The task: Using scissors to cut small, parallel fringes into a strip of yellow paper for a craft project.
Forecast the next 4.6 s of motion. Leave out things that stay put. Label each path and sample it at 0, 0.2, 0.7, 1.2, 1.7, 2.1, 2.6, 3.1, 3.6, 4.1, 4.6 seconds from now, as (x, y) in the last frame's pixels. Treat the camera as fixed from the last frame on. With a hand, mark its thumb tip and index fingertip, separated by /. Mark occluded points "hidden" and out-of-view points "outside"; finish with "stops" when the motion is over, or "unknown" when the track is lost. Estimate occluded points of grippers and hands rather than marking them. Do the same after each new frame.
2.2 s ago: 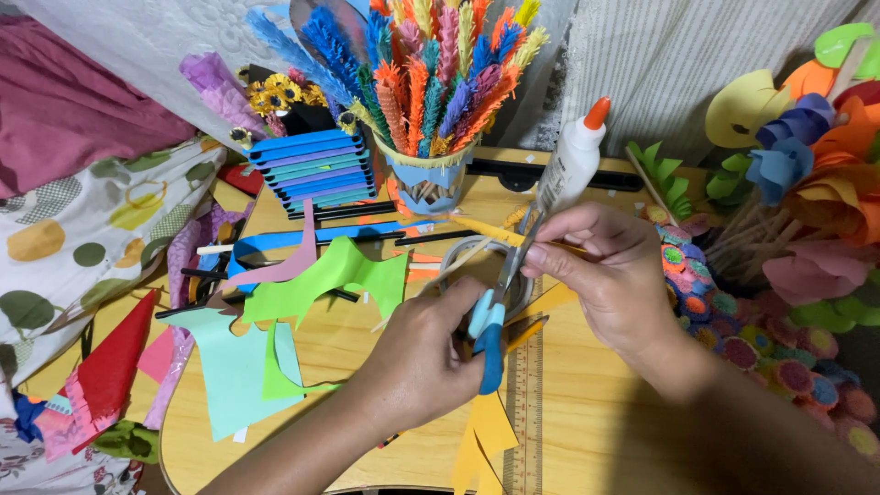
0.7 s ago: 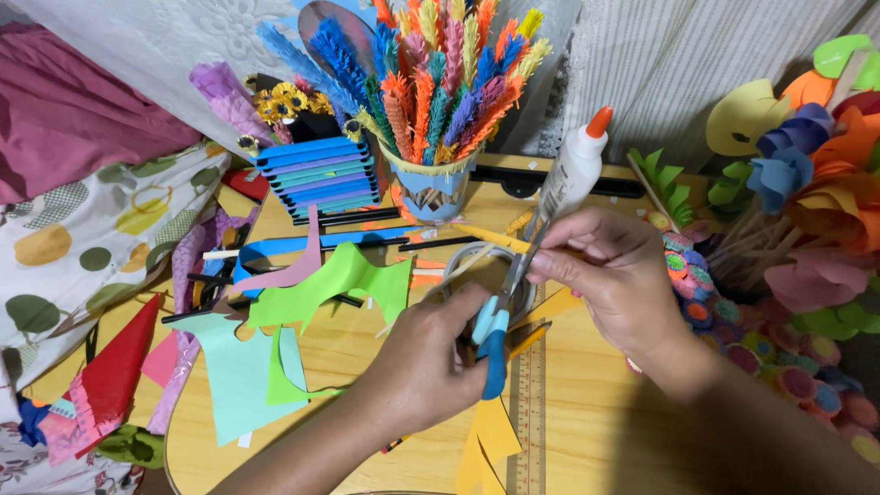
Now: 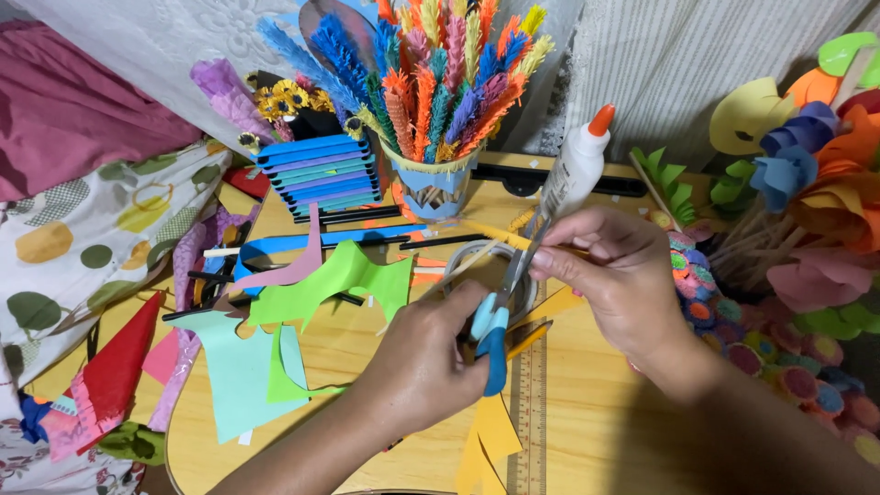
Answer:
left hand: (483, 351)/(492, 329) (496, 353)/(492, 337) (493, 354)/(491, 339) (484, 349)/(488, 329) (484, 349)/(485, 333) (486, 351)/(493, 330) (481, 352)/(485, 333) (496, 355)/(489, 338) (488, 352)/(490, 333) (496, 351)/(491, 332) (501, 354)/(495, 335)

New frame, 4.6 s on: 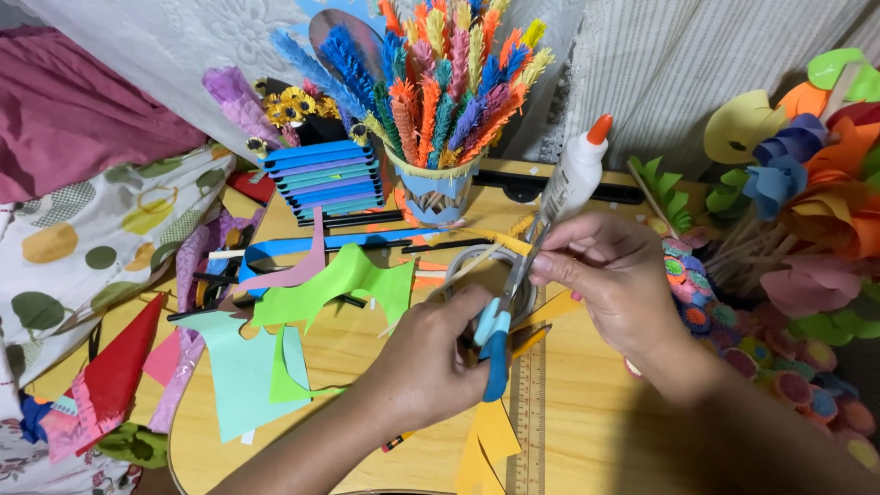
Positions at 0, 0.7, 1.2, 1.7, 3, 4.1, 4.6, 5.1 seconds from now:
left hand: (501, 355)/(496, 337) (484, 350)/(488, 331) (485, 352)/(487, 332) (483, 351)/(484, 333) (490, 352)/(494, 335) (499, 356)/(493, 340) stops
right hand: (533, 262)/(547, 249) (533, 260)/(546, 247) (531, 262)/(544, 251) (532, 260)/(545, 250) (538, 257)/(553, 248) (540, 260)/(553, 234) stops

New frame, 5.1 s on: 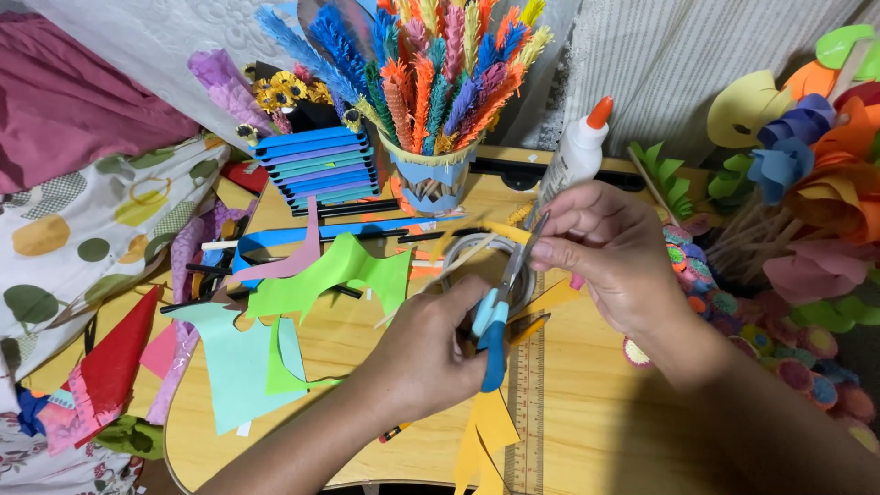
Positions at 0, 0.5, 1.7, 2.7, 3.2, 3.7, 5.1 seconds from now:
left hand: (503, 344)/(491, 329) (481, 342)/(488, 322) (493, 347)/(496, 321) (486, 345)/(488, 327) (496, 346)/(493, 329) (488, 348)/(487, 329) (485, 347)/(489, 329)
right hand: (535, 247)/(550, 220) (536, 244)/(552, 216) (535, 247)/(556, 165) stops

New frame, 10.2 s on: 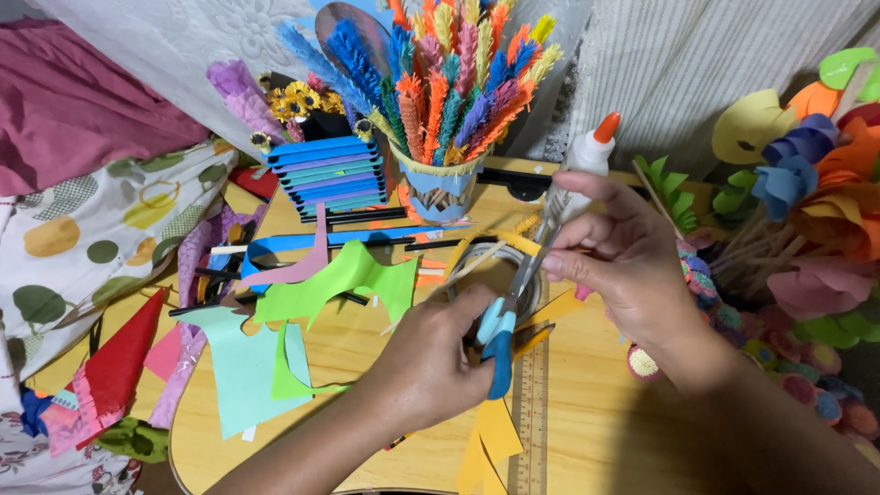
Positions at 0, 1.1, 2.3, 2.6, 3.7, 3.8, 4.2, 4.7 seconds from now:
right hand: (546, 259)/(559, 183) (546, 260)/(563, 180) (562, 288)/(546, 240) (554, 258)/(554, 197) (548, 252)/(577, 172) (549, 251)/(578, 171) (548, 259)/(578, 177) (547, 264)/(574, 186)

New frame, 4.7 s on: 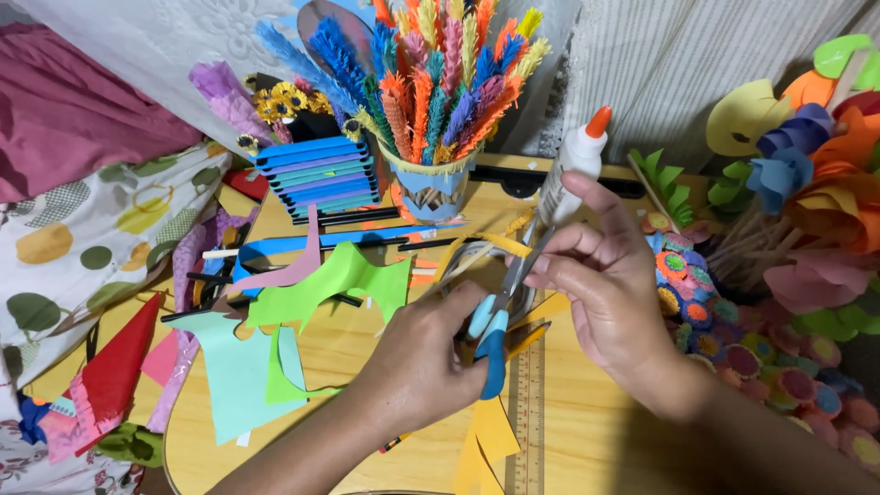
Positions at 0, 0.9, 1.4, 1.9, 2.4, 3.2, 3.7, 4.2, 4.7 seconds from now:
blue-handled scissors: (499, 305) (499, 304) (499, 305) (499, 307) (498, 308) (500, 307) (499, 317) (499, 328) (499, 330)
left hand: (491, 347)/(499, 320) (480, 348)/(484, 334) (484, 354)/(486, 333) (487, 353)/(486, 336) (490, 351)/(486, 336) (486, 351)/(488, 332) (480, 357)/(480, 349) (467, 379)/(475, 362) (468, 380)/(474, 361)
right hand: (540, 263)/(565, 183) (542, 262)/(565, 182) (540, 262)/(562, 183) (541, 263)/(563, 181) (542, 263)/(565, 182) (541, 260)/(569, 180) (557, 283)/(534, 235) (555, 296)/(534, 275) (558, 296)/(529, 274)

